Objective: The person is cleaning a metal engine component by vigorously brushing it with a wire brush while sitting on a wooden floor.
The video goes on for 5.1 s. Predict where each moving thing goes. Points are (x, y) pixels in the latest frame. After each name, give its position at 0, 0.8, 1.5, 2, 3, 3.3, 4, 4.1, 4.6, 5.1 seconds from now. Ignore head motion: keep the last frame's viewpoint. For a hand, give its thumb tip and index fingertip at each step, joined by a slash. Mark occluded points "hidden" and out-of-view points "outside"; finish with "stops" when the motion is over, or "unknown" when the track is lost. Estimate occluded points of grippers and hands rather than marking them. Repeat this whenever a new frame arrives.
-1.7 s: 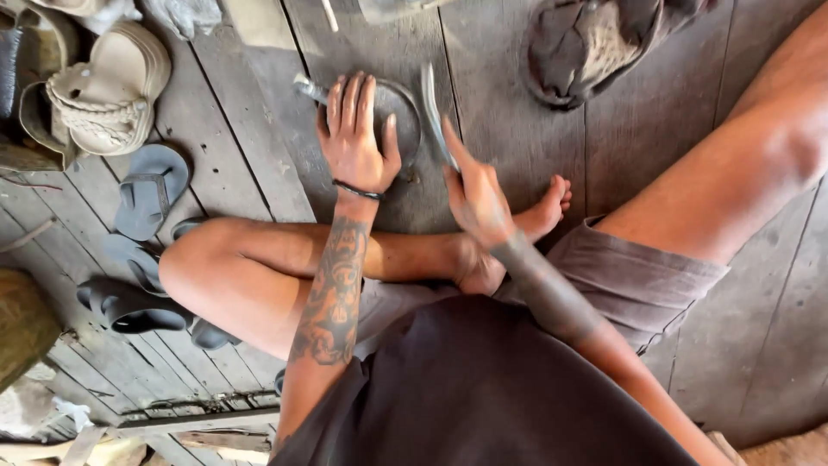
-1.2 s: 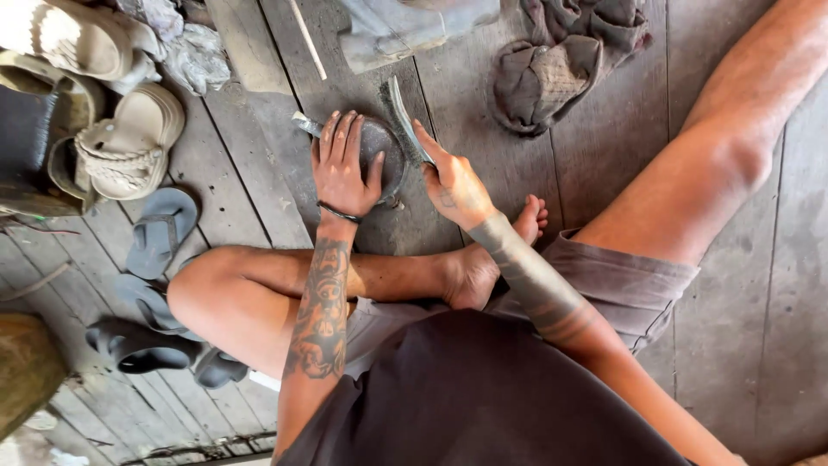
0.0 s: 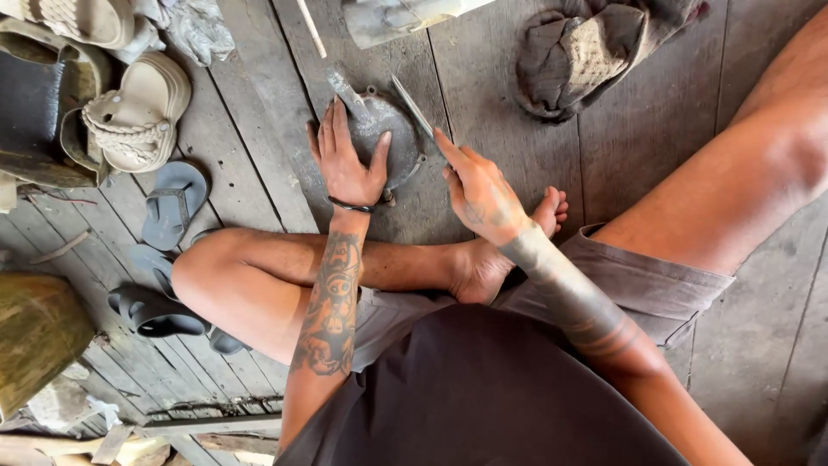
wire brush with red handle: (422, 119) (416, 106) (430, 103) (420, 114) (440, 146) (445, 154) (444, 142) (441, 160) (447, 163) (438, 145)
right hand: (453, 171)/(438, 132) (460, 148)/(434, 120) (491, 130)/(457, 110) (459, 158)/(436, 124) (480, 216)/(458, 168) (494, 225)/(463, 178) (468, 197)/(459, 150) (463, 200)/(457, 155) (490, 224)/(497, 182) (476, 214)/(458, 166)

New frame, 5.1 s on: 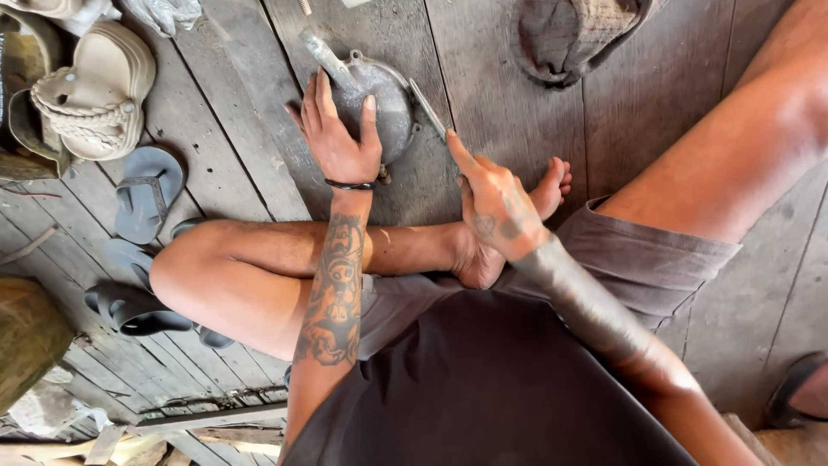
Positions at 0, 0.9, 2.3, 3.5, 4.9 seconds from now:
round metal engine cover: (373, 109) (371, 110) (375, 123) (363, 93) (371, 85)
wire brush with red handle: (433, 119) (425, 103) (517, 120) (793, 147) (440, 78)
left hand: (371, 102)/(325, 73) (368, 101)/(324, 73) (358, 110)/(313, 77) (363, 138)/(322, 116) (368, 62)/(359, 31)
right hand: (476, 192)/(455, 142) (478, 181)/(447, 130) (545, 177)/(532, 129) (726, 245)/(816, 167) (496, 112)/(458, 75)

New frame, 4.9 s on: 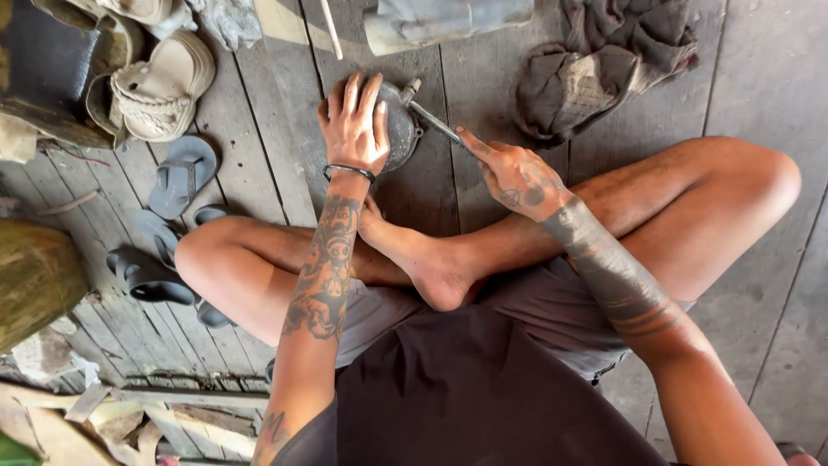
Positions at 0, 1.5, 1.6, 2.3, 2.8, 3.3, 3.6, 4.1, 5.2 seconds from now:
round metal engine cover: (384, 124) (379, 118) (379, 117) (379, 110) (379, 113) (380, 115) (377, 114) (377, 116) (383, 105)
wire brush with red handle: (444, 128) (429, 115) (423, 107) (435, 125) (433, 121) (430, 112) (430, 112) (426, 106) (441, 102)
left hand: (384, 106)/(381, 79) (376, 88)/(373, 63) stops
right hand: (489, 165)/(460, 129) (463, 156)/(447, 126) (460, 152)/(443, 120) (466, 163)/(449, 133) (468, 159)/(450, 128) (468, 152)/(449, 122) (464, 148)/(446, 116) (457, 144)/(443, 120) (461, 149)/(454, 120)

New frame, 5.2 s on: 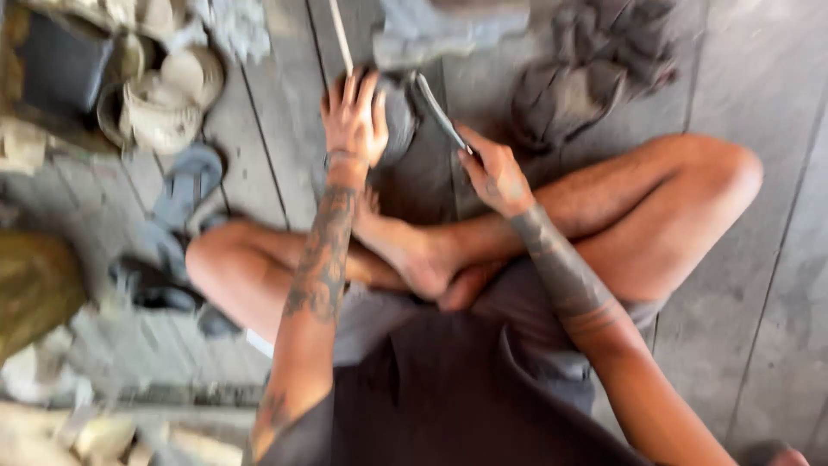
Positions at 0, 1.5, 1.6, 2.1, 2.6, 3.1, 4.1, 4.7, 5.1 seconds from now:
round metal engine cover: (388, 119) (393, 157) (389, 165) (406, 165) (406, 164) (407, 164) (406, 165) (404, 172) (404, 161)
wire brush with red handle: (442, 116) (456, 131) (442, 147) (472, 133) (460, 139) (462, 130) (446, 160) (445, 162) (457, 142)
left hand: (382, 103)/(378, 82) (393, 176)/(384, 141) (397, 177)/(394, 147) (402, 177)/(403, 148) (404, 180)/(403, 150) (403, 180)/(402, 150) (403, 185)/(407, 156) (404, 185)/(408, 156) (401, 179)/(402, 149)
right hand: (462, 159)/(455, 133) (474, 174)/(470, 148) (470, 183)/(467, 155) (492, 174)/(487, 147) (478, 181)/(472, 152) (485, 172)/(480, 149) (470, 162)/(480, 158) (469, 157)/(478, 158) (467, 151)/(476, 155)

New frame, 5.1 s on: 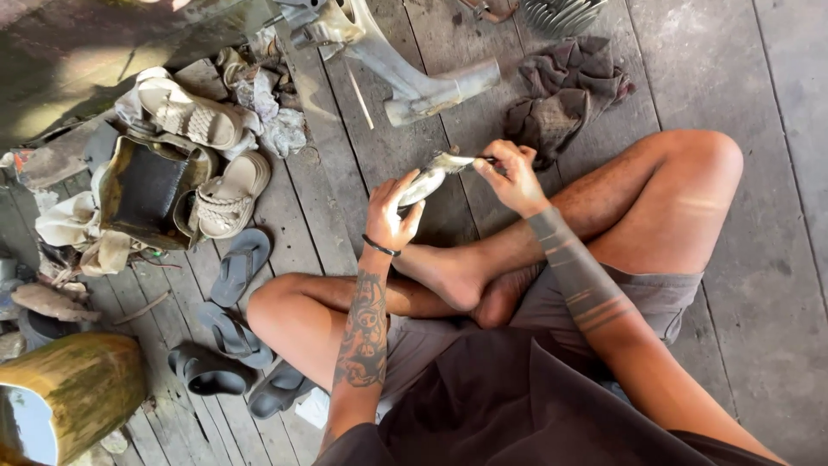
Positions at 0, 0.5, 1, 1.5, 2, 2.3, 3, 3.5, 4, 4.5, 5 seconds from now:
wire brush with red handle: (462, 160) (448, 181) (457, 161) (459, 151) (457, 159) (460, 158) (455, 153) (456, 146) (465, 139) (475, 147) (482, 128)
left hand: (421, 202)/(418, 174) (420, 204)/(419, 180) (418, 203)/(417, 182) (417, 201)/(410, 182) (415, 203)/(405, 188) (416, 203)/(404, 188) (413, 204)/(401, 190) (416, 206)/(409, 195) (414, 227)/(420, 222) (416, 235)/(419, 220) (389, 186)/(380, 178)
right hand: (472, 166)/(480, 169) (467, 171)/(478, 169) (469, 164)/(480, 166) (474, 161)/(485, 164) (468, 160)/(479, 164) (470, 162)/(482, 166) (478, 154)/(492, 155) (481, 151)/(495, 153) (482, 155)/(496, 154) (494, 157)/(506, 156) (505, 153)/(504, 141)

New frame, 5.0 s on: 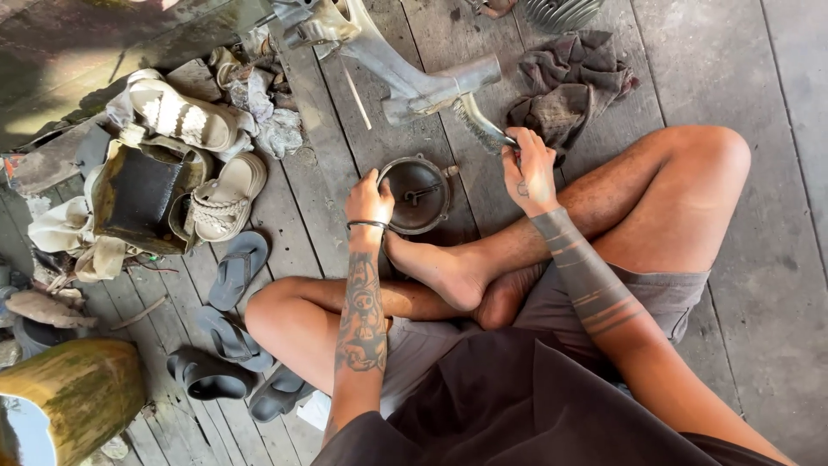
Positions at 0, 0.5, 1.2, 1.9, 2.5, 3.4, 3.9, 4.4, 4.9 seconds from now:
wire brush with red handle: (484, 124) (448, 141) (448, 154) (445, 161) (455, 143) (440, 153) (450, 151) (438, 157) (446, 156)
left hand: (389, 185)/(379, 176) (382, 192)/(371, 182) (383, 201)/(374, 179) (390, 202)/(388, 170) (406, 211)/(397, 173) (404, 226)/(391, 177) stops
right hand: (508, 149)/(507, 138) (470, 180)/(466, 156) (477, 176)/(463, 156) (475, 182)/(461, 160) (472, 180)/(462, 150) (466, 185)/(453, 157) stops

